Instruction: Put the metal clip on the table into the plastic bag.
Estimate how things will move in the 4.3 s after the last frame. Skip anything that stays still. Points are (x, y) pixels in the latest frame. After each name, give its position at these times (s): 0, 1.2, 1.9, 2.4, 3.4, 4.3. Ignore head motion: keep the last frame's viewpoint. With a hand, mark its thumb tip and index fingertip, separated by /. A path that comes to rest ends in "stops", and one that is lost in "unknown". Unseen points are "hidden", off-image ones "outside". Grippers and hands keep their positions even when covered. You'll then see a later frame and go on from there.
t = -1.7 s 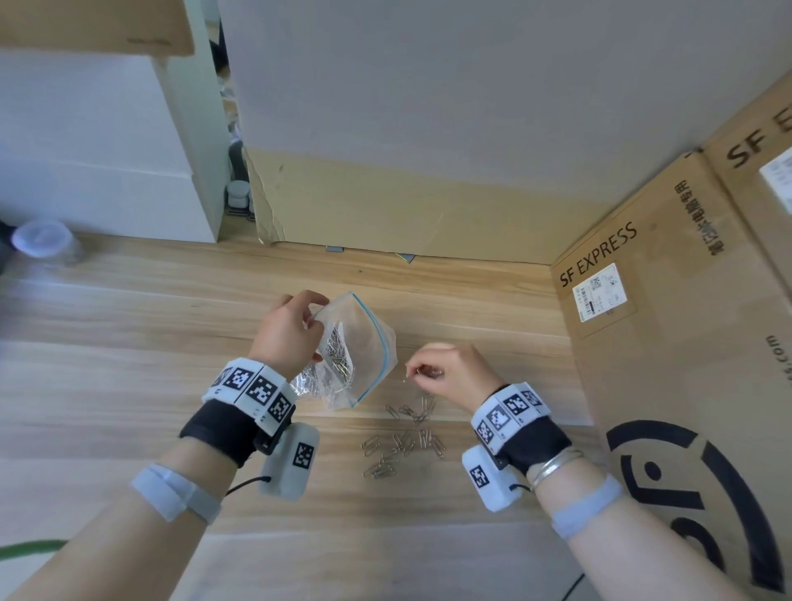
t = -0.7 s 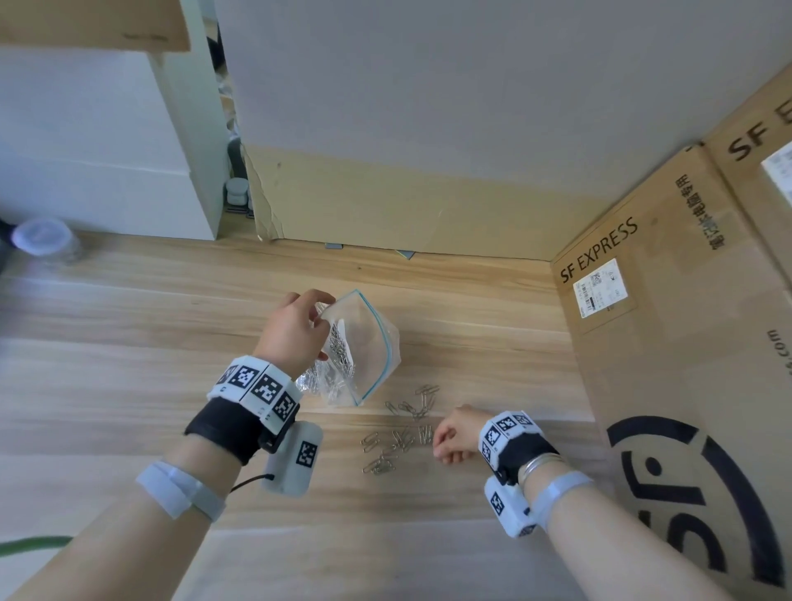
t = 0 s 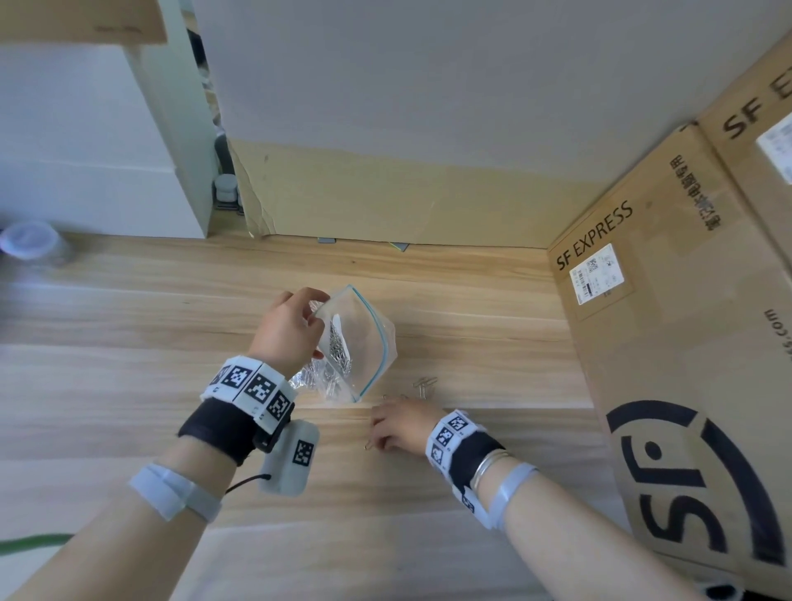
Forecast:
bunch of metal paper clips: (398, 427) (407, 416) (407, 416) (407, 416) (407, 416) (405, 407)
right hand: (386, 442)/(380, 442) (417, 388)/(412, 389) (401, 355)/(406, 359) (389, 482)/(377, 466) (455, 381)/(457, 389) (411, 415)/(410, 373)

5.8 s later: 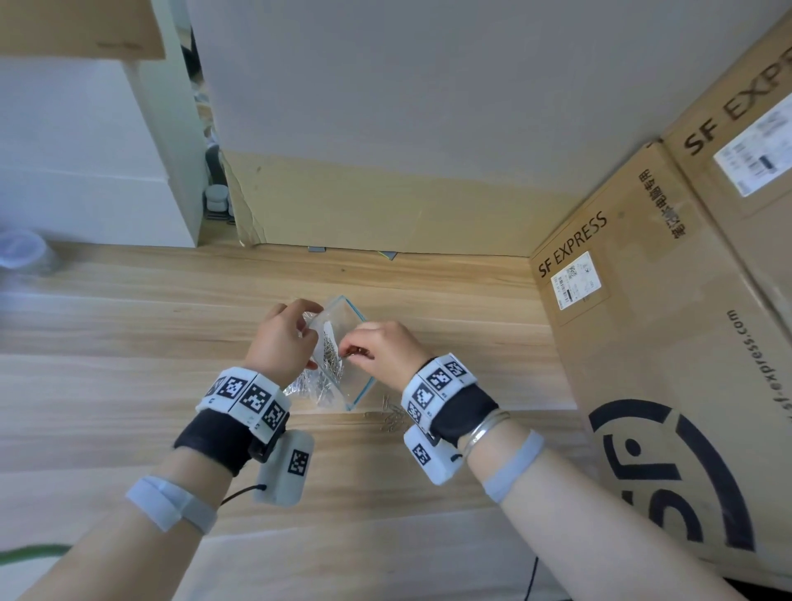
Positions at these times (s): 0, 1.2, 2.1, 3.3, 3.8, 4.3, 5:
bunch of metal paper clips: (391, 413) (386, 417) (387, 416) (395, 421) (395, 423) (402, 428) (380, 419)
right hand: (348, 356)/(341, 354) (396, 418)/(392, 410) (385, 343)/(377, 346) (411, 414)/(404, 413) (414, 414)/(406, 414) (415, 427)/(404, 426) (389, 421)/(382, 409)

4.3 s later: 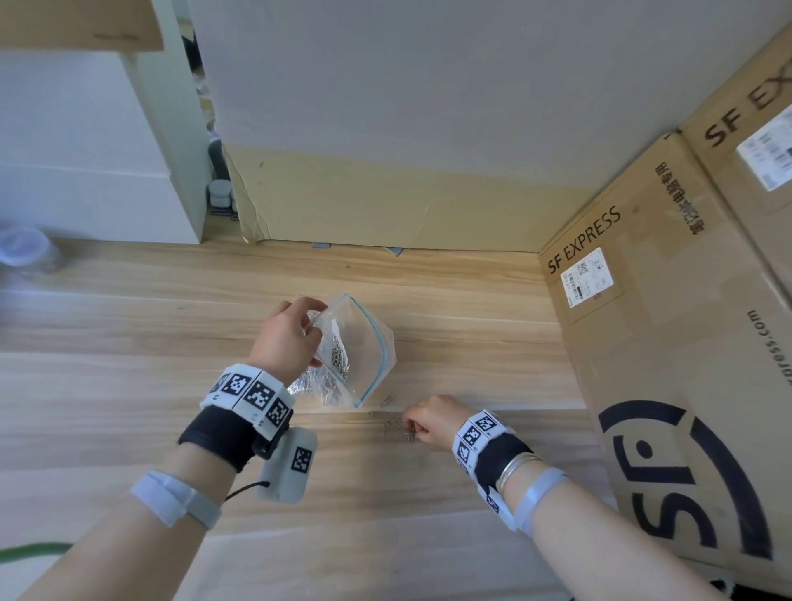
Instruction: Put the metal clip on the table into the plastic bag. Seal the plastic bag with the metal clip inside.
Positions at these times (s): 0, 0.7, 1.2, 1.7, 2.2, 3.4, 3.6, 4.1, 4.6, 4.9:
clear zip bag with blue seal: (348, 353) (346, 353) (346, 353) (340, 352) (343, 353) (340, 353) (342, 354) (341, 354) (331, 357) (334, 355)
bunch of metal paper clips: (407, 427) (386, 418) (379, 415) (363, 344) hidden hidden hidden hidden hidden hidden
left hand: (312, 322)/(324, 304) (310, 323)/(322, 304) (309, 323)/(322, 304) (307, 321)/(321, 303) (304, 322)/(317, 304) (297, 324)/(311, 305) (299, 324)/(312, 305) (300, 326)/(313, 307) (299, 327)/(309, 304) (294, 328)/(305, 305)
right hand: (420, 426)/(410, 425) (394, 421)/(388, 408) (397, 422)/(392, 418) (371, 348)/(369, 347) (396, 376)/(392, 373) (374, 412)/(374, 416) (375, 409)/(374, 403) (386, 409)/(382, 415) (343, 347)/(341, 347) (367, 326)/(377, 319)

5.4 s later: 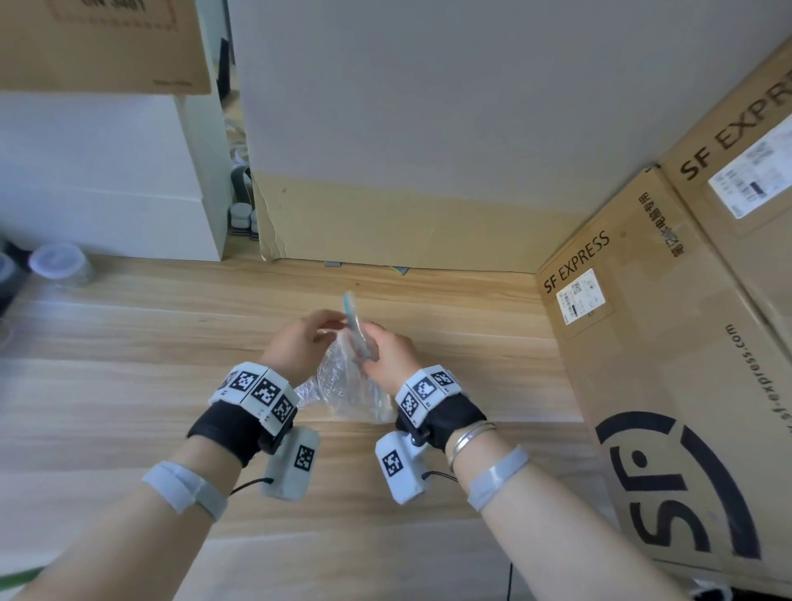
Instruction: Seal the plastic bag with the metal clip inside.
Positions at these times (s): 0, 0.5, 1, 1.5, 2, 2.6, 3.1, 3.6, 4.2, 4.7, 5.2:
clear zip bag with blue seal: (350, 372) (394, 377) (394, 379) (392, 380) (392, 382) (391, 379) (391, 374) (389, 367) (391, 379) (386, 389) (391, 326)
left hand: (330, 333)/(342, 314) (364, 341)/(357, 342) (375, 343)/(369, 342) (369, 338)/(362, 346) (377, 343)/(365, 341) (368, 328)/(366, 330) (365, 316)/(354, 324) (365, 330)/(355, 321) (349, 343)/(351, 339) (363, 381)/(351, 356) (362, 306)/(355, 309)
right hand: (367, 359)/(356, 322) (421, 336)/(409, 330) (377, 340)/(377, 334) (375, 338)/(374, 336) (380, 334)/(380, 342) (413, 340)/(414, 345) (455, 340)/(470, 352) (440, 339)/(451, 330) (444, 357)/(432, 345) (416, 394)/(423, 374) (426, 318)/(422, 326)

